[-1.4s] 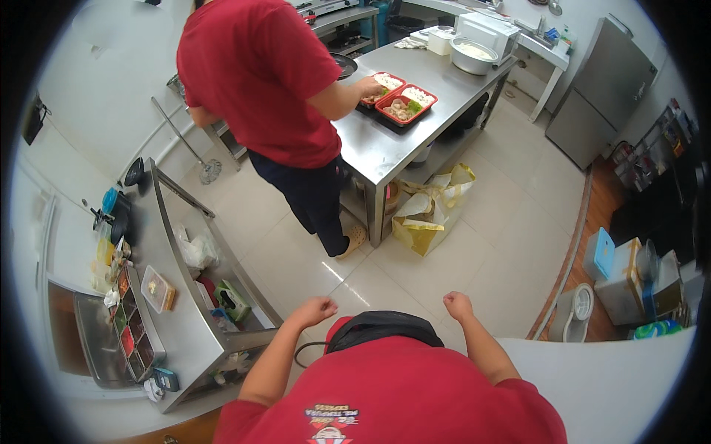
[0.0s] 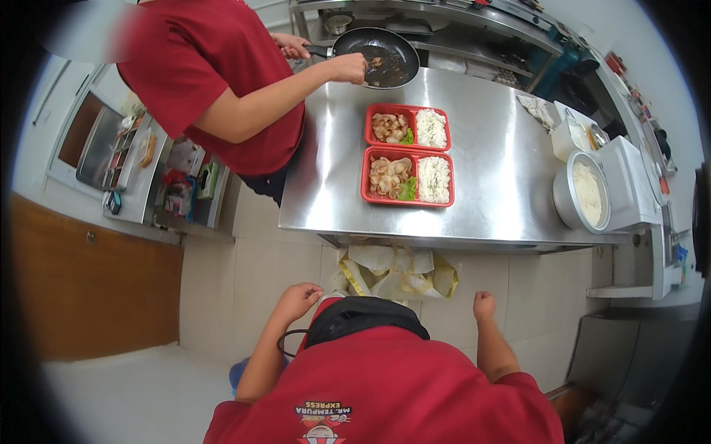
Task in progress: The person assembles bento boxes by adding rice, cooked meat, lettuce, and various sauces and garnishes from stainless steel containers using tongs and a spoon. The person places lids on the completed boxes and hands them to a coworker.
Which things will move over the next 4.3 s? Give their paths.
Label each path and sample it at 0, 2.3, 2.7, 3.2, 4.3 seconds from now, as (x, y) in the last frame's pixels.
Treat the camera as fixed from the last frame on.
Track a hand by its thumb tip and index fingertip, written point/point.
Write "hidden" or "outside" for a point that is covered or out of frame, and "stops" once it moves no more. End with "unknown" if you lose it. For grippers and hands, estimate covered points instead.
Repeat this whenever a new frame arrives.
red bento box with rice, meat and lettuce: (408, 178) (147, 205) (143, 188) (141, 179) (141, 179)
long metal spoon: hidden hidden (138, 131) (146, 127) (153, 125)
left hand: (320, 292)/(319, 290) (148, 218)/(150, 217) (159, 200)/(163, 198) (148, 204)/(156, 205) (200, 320)/(202, 324)
right hand: (477, 292)/(478, 292) (145, 175)/(150, 174) (139, 148)/(138, 147) (149, 124)/(151, 121) (155, 123)/(158, 121)

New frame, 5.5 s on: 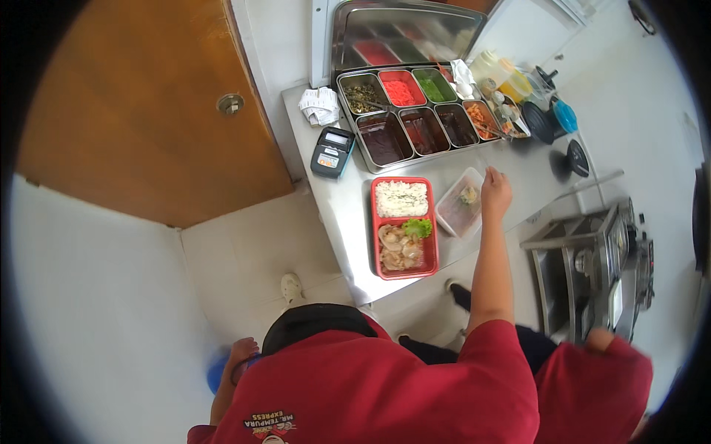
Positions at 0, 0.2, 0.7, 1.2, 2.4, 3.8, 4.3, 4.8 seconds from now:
long metal spoon: (484, 162) (481, 154) (477, 150) (503, 148) (382, 168) (394, 165) (393, 166) (406, 156)
left hand: (257, 351)/(257, 348) (206, 312)/(210, 308) (214, 276)/(217, 277) (235, 237)/(238, 240) (234, 195)/(235, 198) (238, 193)/(239, 196) (239, 190)/(237, 194) (240, 186)/(240, 190)
right hand: (490, 172)/(491, 169) (487, 164)/(488, 162) (485, 166)/(486, 164) (507, 181)/(503, 181) (398, 183)/(395, 184) (410, 189)/(408, 188) (409, 188)/(404, 186) (426, 191)/(421, 190)

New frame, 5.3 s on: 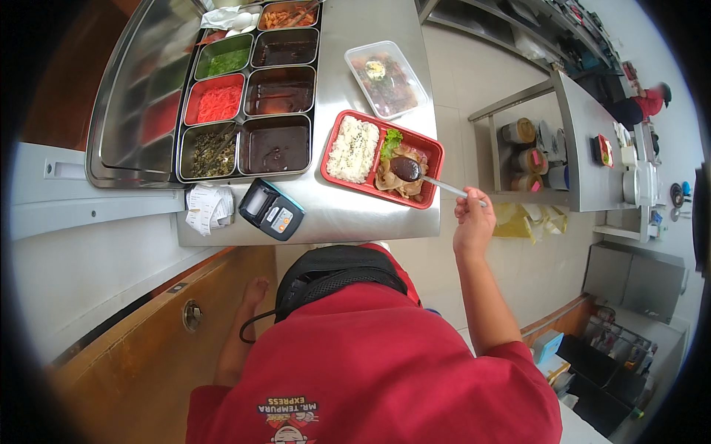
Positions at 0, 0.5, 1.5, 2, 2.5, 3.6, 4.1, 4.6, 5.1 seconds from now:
long metal spoon: (437, 183) (418, 191) (429, 171) (439, 159) (432, 176) (310, 155) (326, 151) (418, 158) (444, 192)
left hand: (265, 281)/(268, 281) (261, 287)/(264, 285) (265, 286)/(269, 284) (265, 285)/(268, 284) (264, 285)/(268, 283) (281, 312)/(282, 319) (277, 294)/(281, 293) (268, 291)/(271, 292) (268, 280)/(272, 278)
right hand: (474, 189)/(467, 188) (452, 192)/(446, 192) (458, 174)/(453, 175) (464, 169)/(461, 169) (462, 183)/(459, 182) (336, 143)/(332, 145) (357, 141)/(353, 143) (457, 159)/(450, 159) (473, 197)/(470, 197)

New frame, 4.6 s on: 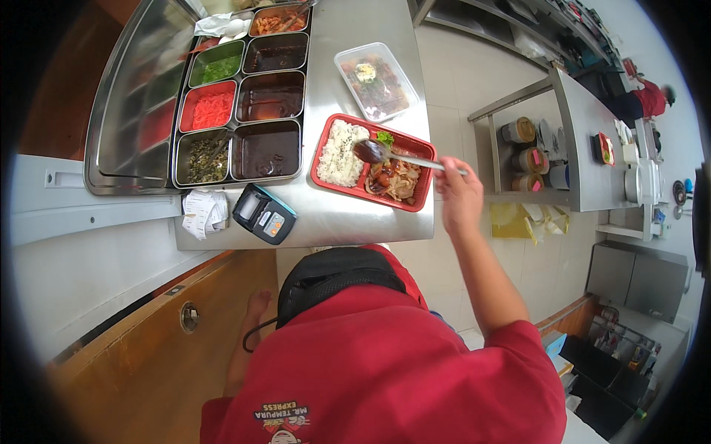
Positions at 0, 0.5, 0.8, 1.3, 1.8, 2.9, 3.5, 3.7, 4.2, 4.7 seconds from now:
long metal spoon: (408, 160) (436, 194) (438, 176) (436, 165) (296, 148) (384, 143) (440, 163) (442, 151) (430, 144) (427, 180)
left hand: (267, 293)/(270, 294) (267, 283)/(270, 280) (266, 287)/(269, 285) (271, 289)/(274, 287) (283, 303)/(287, 302) (271, 294)/(276, 291) (271, 286)/(274, 284) (270, 290)/(275, 287) stops
right hand: (447, 160)/(440, 160) (465, 198)/(463, 198) (462, 188)/(462, 186) (458, 175)/(458, 172) (326, 143)/(326, 142) (431, 137)/(422, 138) (467, 158)/(464, 161) (468, 147)/(467, 148) (453, 141)/(453, 139) (450, 192)/(446, 188)

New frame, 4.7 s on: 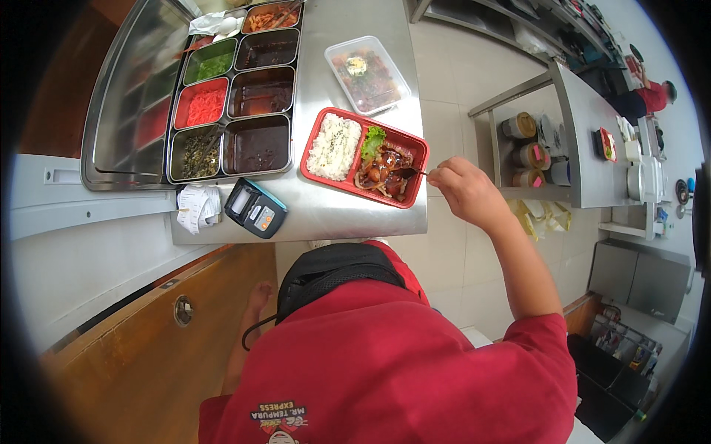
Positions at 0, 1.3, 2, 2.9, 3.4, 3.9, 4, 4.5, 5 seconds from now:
long metal spoon: (417, 172) (368, 180) (291, 130) (421, 187) (405, 156) (416, 186) (418, 178) (283, 143) hidden
left hand: (267, 286)/(271, 285) (273, 288)/(276, 284) (281, 306)/(285, 306) (278, 283)/(281, 280) (283, 293)/(285, 291) (288, 291)/(290, 288) (287, 289)/(289, 286) (274, 284)/(277, 281) (323, 245)/(324, 250)
right hand: (440, 184)/(435, 180) (403, 181)/(400, 174) (320, 110)/(318, 115) (438, 201)/(437, 196) (425, 170)/(423, 163) (442, 196)/(441, 192) (448, 183)/(448, 179) (295, 132)/(303, 130) (541, 192)/(542, 191)

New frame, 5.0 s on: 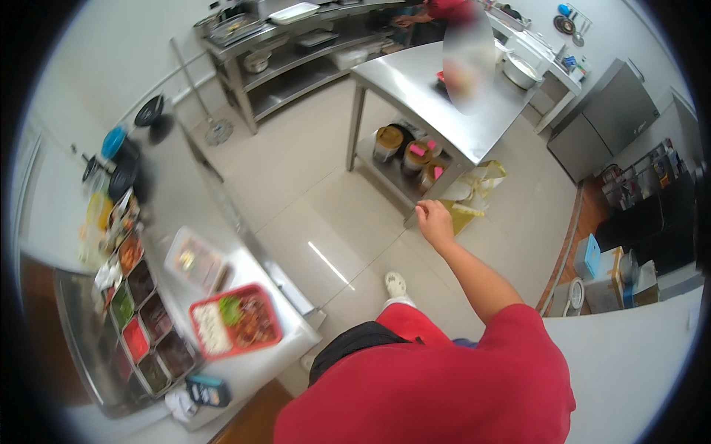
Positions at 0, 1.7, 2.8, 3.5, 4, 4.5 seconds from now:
red bento box with rice, meat and lettuce: (450, 82) (464, 104) (470, 55) (481, 43) (478, 41) (456, 45)
long metal spoon: hidden hidden (412, 8) (413, 4) outside outside
left hand: (302, 379)/(306, 381) (471, 104)/(465, 112) (491, 66)/(491, 78) (504, 45)/(493, 53) (502, 44)/(494, 50) (480, 47)/(471, 53)
right hand: (417, 209)/(419, 205) (475, 95)/(471, 96) (450, 20)/(443, 29) outside outside outside

